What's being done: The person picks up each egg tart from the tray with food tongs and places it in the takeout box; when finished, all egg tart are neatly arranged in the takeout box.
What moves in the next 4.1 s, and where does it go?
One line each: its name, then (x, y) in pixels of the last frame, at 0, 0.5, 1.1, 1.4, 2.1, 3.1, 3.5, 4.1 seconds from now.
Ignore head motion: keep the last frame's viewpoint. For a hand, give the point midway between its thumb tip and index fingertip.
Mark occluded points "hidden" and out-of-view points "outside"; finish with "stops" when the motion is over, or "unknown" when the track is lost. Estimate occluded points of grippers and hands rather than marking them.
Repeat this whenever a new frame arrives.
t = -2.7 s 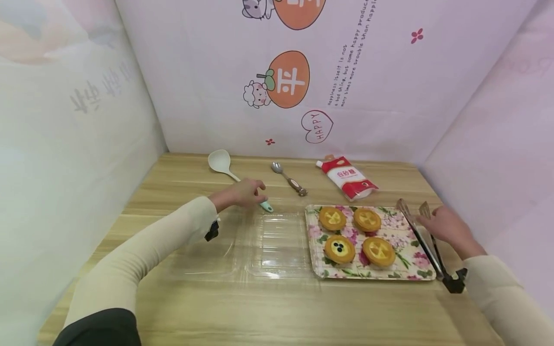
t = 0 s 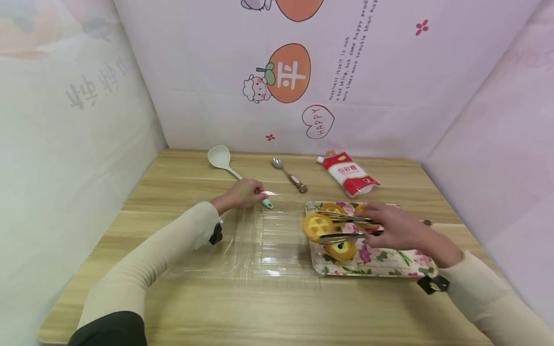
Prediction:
metal food tongs: (359, 228) (301, 238) (300, 238) (311, 232) (401, 242) (386, 222) (349, 212) (322, 215)
egg tart with yellow fruit pieces: (319, 227) (268, 251) stops
egg tart with blueberries: (341, 248) (341, 248) (341, 248) (341, 248) (341, 248) (341, 222) (307, 225) (292, 234)
right hand: (366, 229) (309, 235) (309, 234) (319, 229) (407, 242) (392, 225) (352, 214) (332, 221)

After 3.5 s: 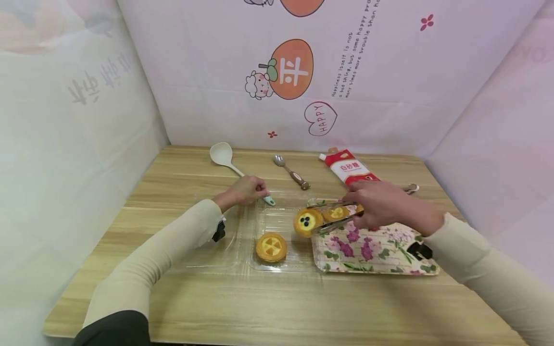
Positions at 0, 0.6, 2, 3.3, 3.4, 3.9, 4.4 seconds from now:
metal food tongs: (351, 210) (324, 213) (339, 209) (321, 217) (322, 215) (375, 202) hidden
egg tart with blueberries: (308, 222) (293, 231) (298, 228) (295, 232) stops
right hand: (354, 212) (334, 219) (342, 214) (330, 222) (331, 222) (381, 205) unknown

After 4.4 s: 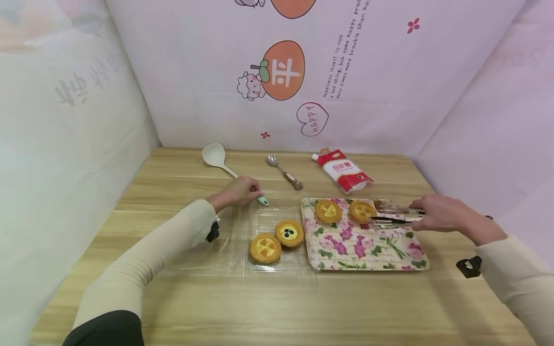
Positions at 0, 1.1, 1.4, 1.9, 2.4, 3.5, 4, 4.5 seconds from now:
metal food tongs: hidden (329, 197) (300, 204) (294, 208) (293, 207) (377, 207) (363, 212) (356, 194)
egg tart with orange fruit pieces: (363, 211) (291, 199) (266, 210) (261, 218) stops
egg tart with pale yellow fruit pieces: (328, 211) (328, 211) (328, 211) (328, 211) (328, 211) (328, 211) (325, 210) (320, 188)

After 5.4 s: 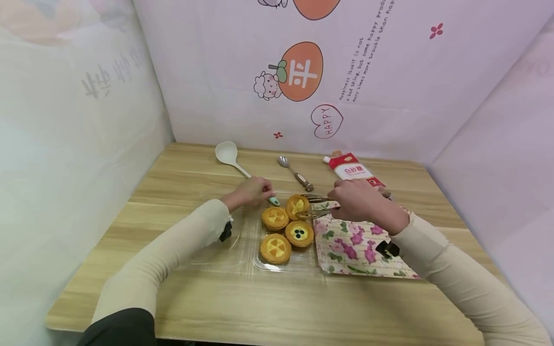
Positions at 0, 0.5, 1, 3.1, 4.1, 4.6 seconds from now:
metal food tongs: (333, 204) (334, 203) (333, 204) hidden (441, 243) (441, 243)
clear plastic hinged takeout box: (259, 238) (260, 239) (260, 239) (258, 237) (278, 229) (289, 233)
left hand: (278, 196) (279, 196) (279, 196) (214, 186) (256, 157) (287, 193)

